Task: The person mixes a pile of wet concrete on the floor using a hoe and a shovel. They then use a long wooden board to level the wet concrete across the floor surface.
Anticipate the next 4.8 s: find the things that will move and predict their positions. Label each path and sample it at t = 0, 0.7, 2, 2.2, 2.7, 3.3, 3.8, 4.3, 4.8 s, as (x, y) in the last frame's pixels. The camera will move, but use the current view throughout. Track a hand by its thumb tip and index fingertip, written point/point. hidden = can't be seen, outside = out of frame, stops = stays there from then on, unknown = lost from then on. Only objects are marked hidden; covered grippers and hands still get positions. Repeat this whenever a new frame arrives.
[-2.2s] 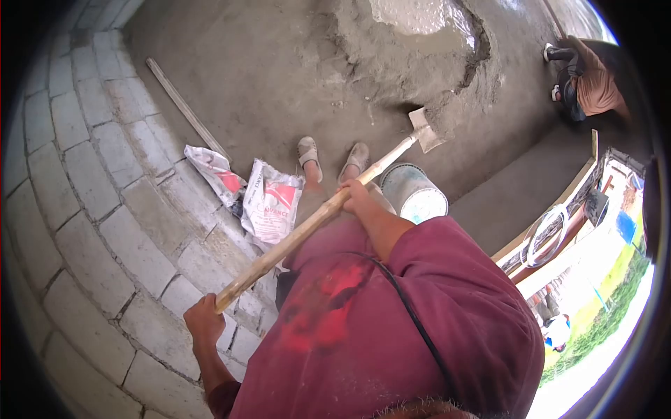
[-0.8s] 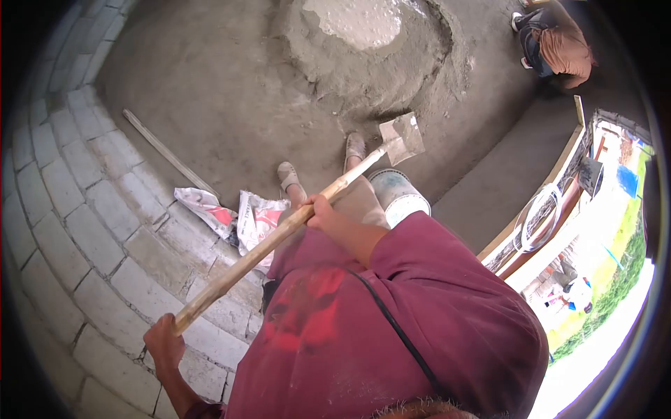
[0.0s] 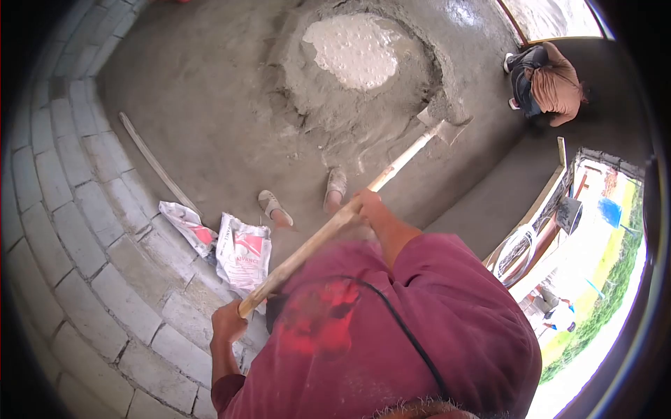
shovel with long bamboo handle: (349, 209) (273, 191) outside outside outside outside outside outside outside
left hand: (244, 318)/(243, 309) (168, 286)/(169, 277) (58, 65)/(58, 64) unknown
right hand: (356, 193)/(357, 196) (314, 155)/(319, 158) outside outside outside outside outside outside outside

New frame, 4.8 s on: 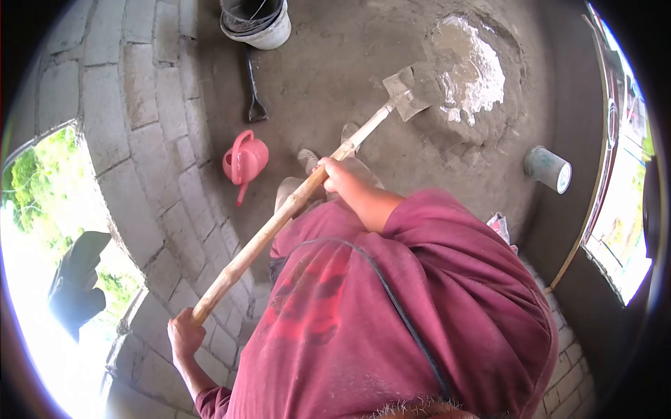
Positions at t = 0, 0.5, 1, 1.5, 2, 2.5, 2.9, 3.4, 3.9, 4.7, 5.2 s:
shovel with long bamboo handle: (313, 180) (307, 174) (269, 164) (246, 136) (269, 99) (311, 81) (320, 77) (232, 97) (262, 50) outside (248, 37)
left hand: (195, 327)/(195, 317) (177, 290)/(172, 284) (174, 297)/(172, 290) (137, 292)/(137, 284) (119, 245)/(118, 236) (136, 156)/(138, 148) (147, 157)/(146, 145) (112, 234)/(111, 227) (104, 171)/(108, 160) (105, 128)/(104, 117) (102, 182)/(104, 175)
right hand: (319, 161)/(320, 163) (340, 137)/(340, 145) (289, 133)/(292, 135) (252, 131)/(255, 132) (274, 89)/(276, 92) (346, 76)/(346, 81) (381, 68)/(379, 74) (251, 85)/(253, 88) (273, 55)/(276, 57) outside (269, 32)/(271, 35)

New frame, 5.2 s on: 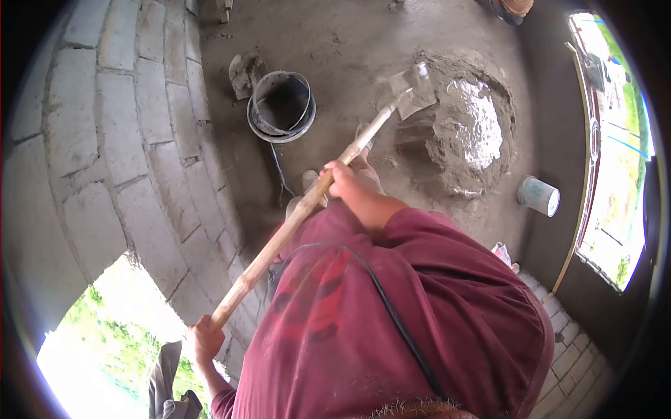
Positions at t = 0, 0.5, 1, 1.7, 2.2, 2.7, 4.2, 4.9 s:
shovel with long bamboo handle: (321, 186) (328, 152) (383, 116) (383, 98) (335, 93) (403, 53) (395, 4) outside
left hand: (216, 332)/(212, 324) (218, 316)/(208, 303) (251, 269)/(250, 255) (217, 235)/(216, 223) (175, 235)/(170, 223) (270, 97)/(265, 88) outside outside
right hand: (325, 164)/(327, 166) (322, 145)/(324, 147) (379, 107)/(378, 111) (394, 81)/(395, 86) (326, 94)/(326, 97) (397, 55)/(396, 58) (388, 12)/(387, 15) (453, 19)/(453, 21)

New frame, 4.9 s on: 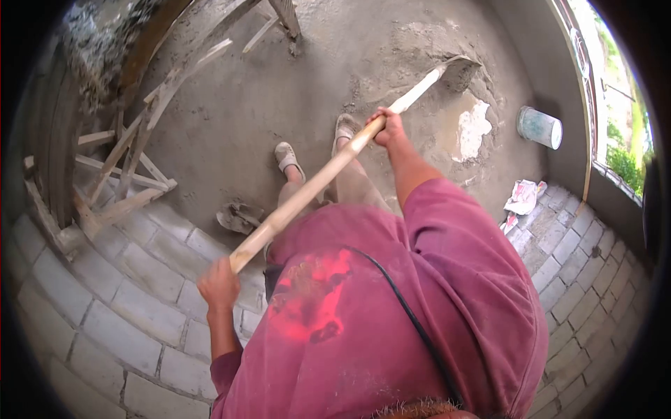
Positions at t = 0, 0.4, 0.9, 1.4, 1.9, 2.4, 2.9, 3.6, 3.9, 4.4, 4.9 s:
shovel with long bamboo handle: (359, 142) (347, 163) (237, 217) (292, 190) (396, 151) (446, 153) (392, 169) (275, 175) (334, 129) (356, 123) (433, 114)
left hand: (232, 275)/(227, 269) (208, 284)/(205, 276) (159, 373)/(154, 367) (185, 340)/(181, 330) (240, 274)/(235, 260) (322, 197)/(333, 182) (218, 274)/(213, 261) (190, 338)/(183, 327) (236, 281)/(228, 269) (218, 282)/(210, 271) (285, 185)/(290, 170)
right hand: (379, 108)/(380, 114) (384, 124)/(380, 129) (240, 196)/(241, 199) (295, 169)/(297, 172) (400, 132)/(400, 135) (460, 134)/(459, 136) (411, 150)/(408, 151) (275, 160)/(277, 161) (336, 115)/(336, 117) (361, 104)/(360, 106) (442, 100)/(442, 106)

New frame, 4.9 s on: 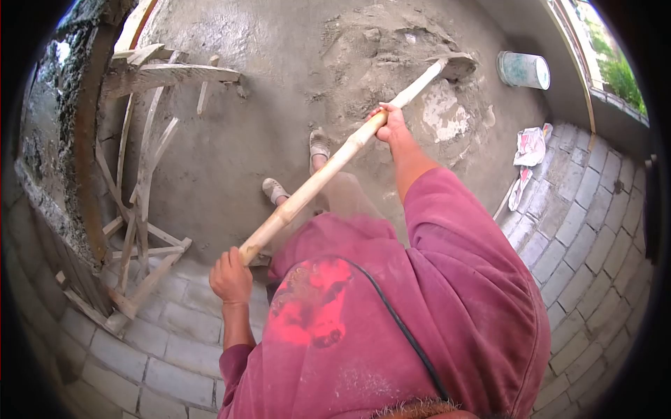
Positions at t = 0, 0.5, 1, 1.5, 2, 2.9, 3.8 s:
shovel with long bamboo handle: (361, 136) (337, 157) (266, 175) (307, 156) (375, 157) (270, 245) (309, 256)
left hand: (239, 262)/(236, 253) (248, 304)/(236, 299) (256, 344)/(241, 334) (250, 311)/(243, 299) (250, 263)/(247, 255) (177, 353)/(172, 348) (221, 364)/(215, 356)
right hand: (380, 104)/(383, 111) (349, 127)/(348, 130) (261, 161)/(263, 162) (307, 135)/(309, 135) (392, 130)/(392, 134) (278, 217)/(277, 219) (314, 235)/(315, 234)

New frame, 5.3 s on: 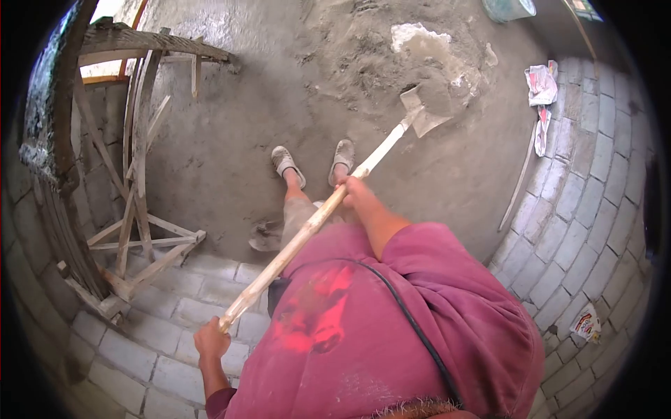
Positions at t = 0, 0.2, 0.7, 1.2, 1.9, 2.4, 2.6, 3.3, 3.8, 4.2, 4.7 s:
shovel with long bamboo handle: (330, 204) (358, 189) (347, 192) (355, 198) (476, 227) (461, 283) (468, 279) (500, 246) (494, 274) (497, 276) (520, 230)
left hand: (224, 334)/(219, 328) (240, 319)/(240, 307) (207, 311)/(206, 299) (176, 335)/(172, 330) (392, 333)/(391, 329) (444, 394)/(443, 393) (471, 385)/(468, 383) (503, 328)/(498, 325) (491, 351)/(489, 350) (511, 354)/(509, 354) (523, 311)/(519, 310)
right hand: (340, 179)/(342, 181) (370, 164)/(375, 165) (360, 167)/(362, 168) (352, 171)/(351, 172) (479, 176)/(479, 177) (444, 253)/(442, 252) (451, 261)/(450, 259) (484, 210)/(484, 203) (477, 244)/(478, 242) (482, 261)/(481, 256) (506, 209)/(505, 208)

